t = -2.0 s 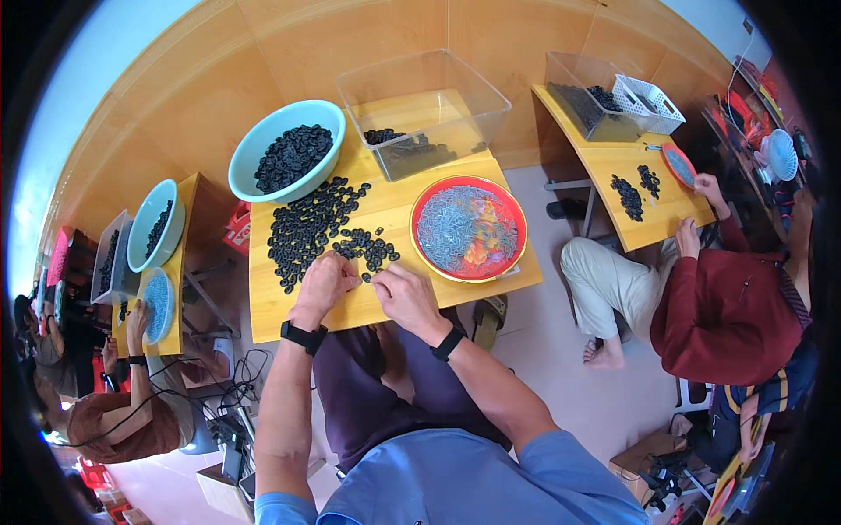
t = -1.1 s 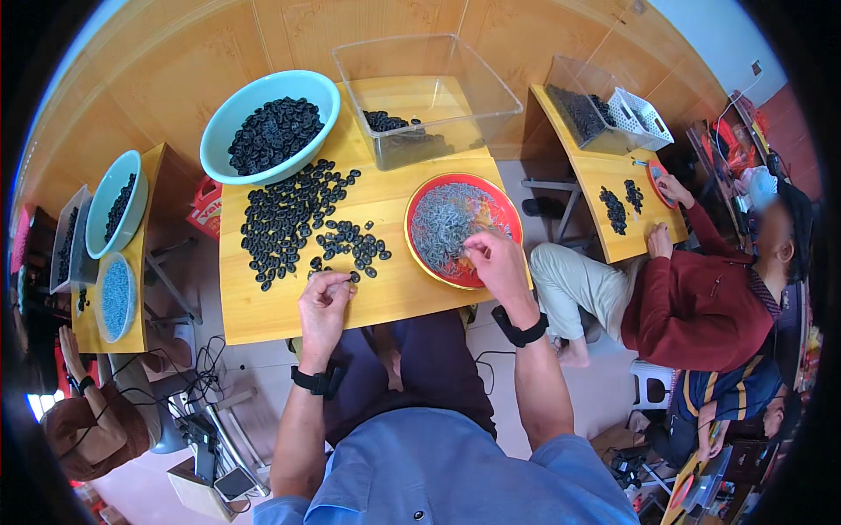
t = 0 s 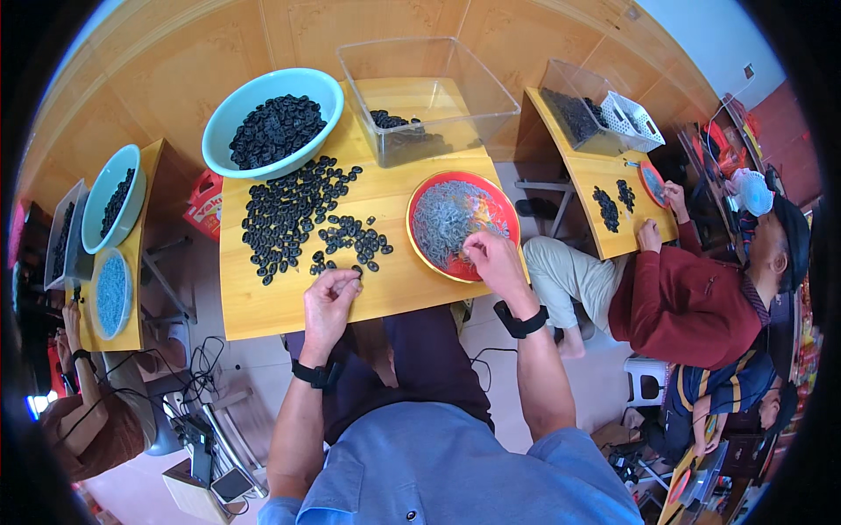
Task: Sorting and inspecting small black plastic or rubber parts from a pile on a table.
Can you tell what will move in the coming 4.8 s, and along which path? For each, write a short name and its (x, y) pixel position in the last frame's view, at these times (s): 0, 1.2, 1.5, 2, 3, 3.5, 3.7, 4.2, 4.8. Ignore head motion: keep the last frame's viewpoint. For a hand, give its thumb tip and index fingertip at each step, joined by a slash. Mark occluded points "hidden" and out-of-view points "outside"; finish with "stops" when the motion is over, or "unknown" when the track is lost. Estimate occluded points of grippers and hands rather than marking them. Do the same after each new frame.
tiny metal spring: hidden (467, 240) (456, 243) (371, 270) (367, 277) (353, 275) (355, 274) stops
right hand: (472, 250)/(469, 245) (474, 243)/(469, 241) (464, 245)/(458, 244) (377, 274)/(374, 272) (373, 278)/(373, 274) (383, 266)/(386, 259) (382, 269)/(386, 261) (374, 276)/(377, 271) (375, 269)/(372, 263)

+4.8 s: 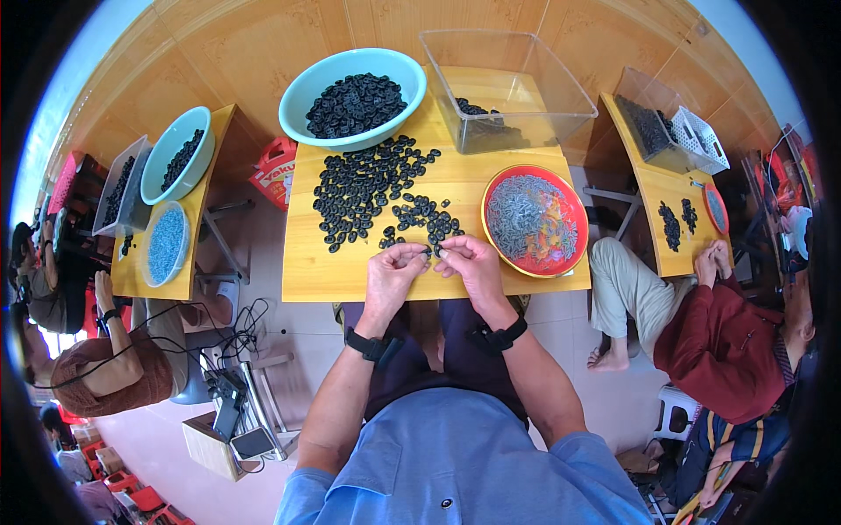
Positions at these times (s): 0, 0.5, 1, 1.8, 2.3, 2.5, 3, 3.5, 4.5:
small black oval plastic part: (436, 249) (432, 251) (430, 251) (432, 252) (433, 252) (432, 253) (433, 259) stops
left hand: (424, 256)/(424, 248) (424, 256)/(424, 250) (423, 255)/(425, 251) (426, 255)/(426, 250) (426, 255)/(426, 250) (426, 254)/(426, 250) (434, 270)/(433, 251) stops

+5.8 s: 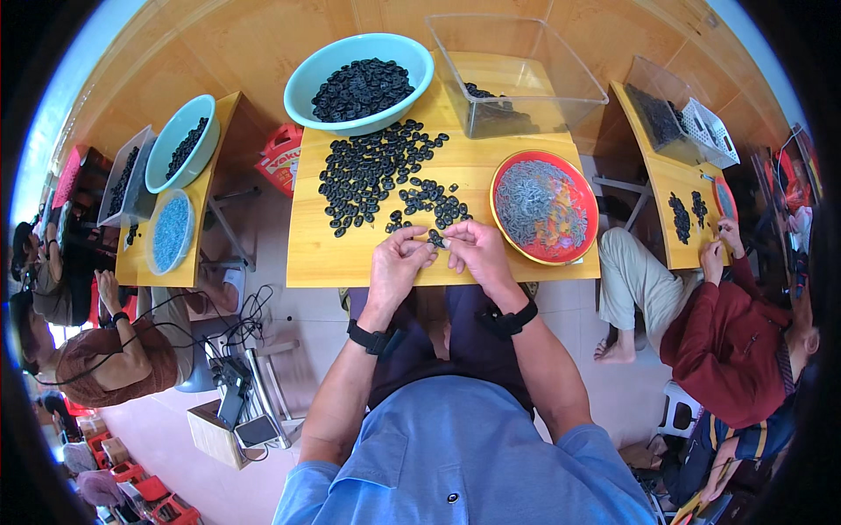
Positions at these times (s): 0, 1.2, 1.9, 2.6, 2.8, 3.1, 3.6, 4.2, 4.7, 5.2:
left hand: (430, 243)/(430, 237) (435, 247)/(432, 243) (436, 247)/(431, 242) (438, 254)/(436, 242) (441, 255)/(439, 241) (440, 257)/(438, 242) (441, 259)/(439, 241) stops

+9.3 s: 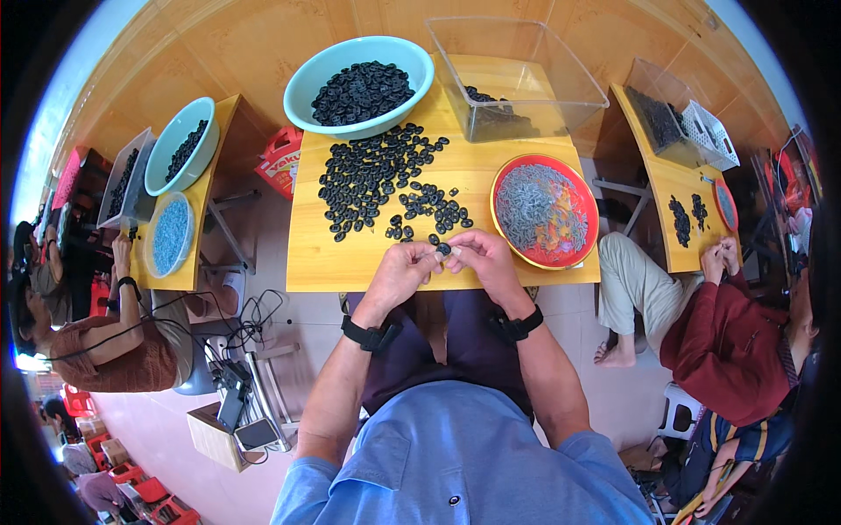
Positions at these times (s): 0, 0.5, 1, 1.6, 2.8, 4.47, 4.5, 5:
small black oval plastic part: (444, 248) (445, 249) (446, 256) (445, 260) (414, 184) (384, 120) (386, 120) (409, 98)
left hand: (441, 256)/(440, 267) (445, 257)/(444, 266) (445, 270)/(447, 247) (444, 270)/(441, 259) (413, 231)/(420, 227) (414, 224)/(418, 221) stops
right hand: (456, 249)/(449, 243) (456, 249)/(450, 244) (455, 249)/(455, 246) (451, 257)/(454, 255) (419, 181)/(415, 179) (397, 120)/(389, 114) (397, 119)/(390, 113) (417, 101)/(409, 95)

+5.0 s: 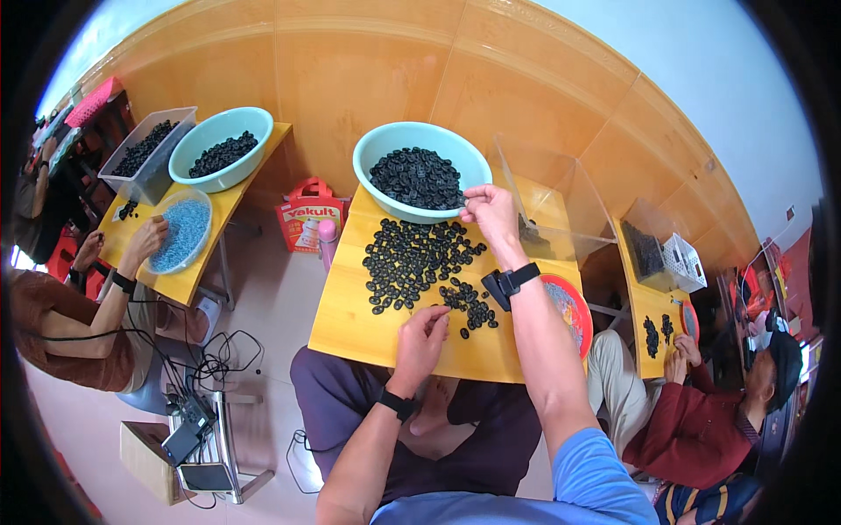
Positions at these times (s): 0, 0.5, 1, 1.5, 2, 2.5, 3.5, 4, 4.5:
small black oval plastic part: (464, 199) (481, 226) (482, 213) (484, 200) stops
small black plastic piece: hidden hidden hidden hidden (467, 321) (457, 311) (452, 308) (456, 332) (453, 341)
left hand: (446, 317)/(447, 310) (448, 321)/(450, 315) (443, 323)/(444, 319) (433, 313)/(433, 305) (435, 324)/(442, 319) (451, 341)/(450, 335) (443, 325)/(446, 320) (453, 336)/(454, 328) (447, 341)/(446, 336)
right hand: (471, 204)/(465, 197) (489, 237)/(485, 228) (443, 254)/(464, 233) (484, 296)/(484, 287) (471, 325)/(472, 319) (455, 317)/(458, 306) (461, 313)/(461, 309) (462, 337)/(463, 333) (459, 346)/(462, 338)

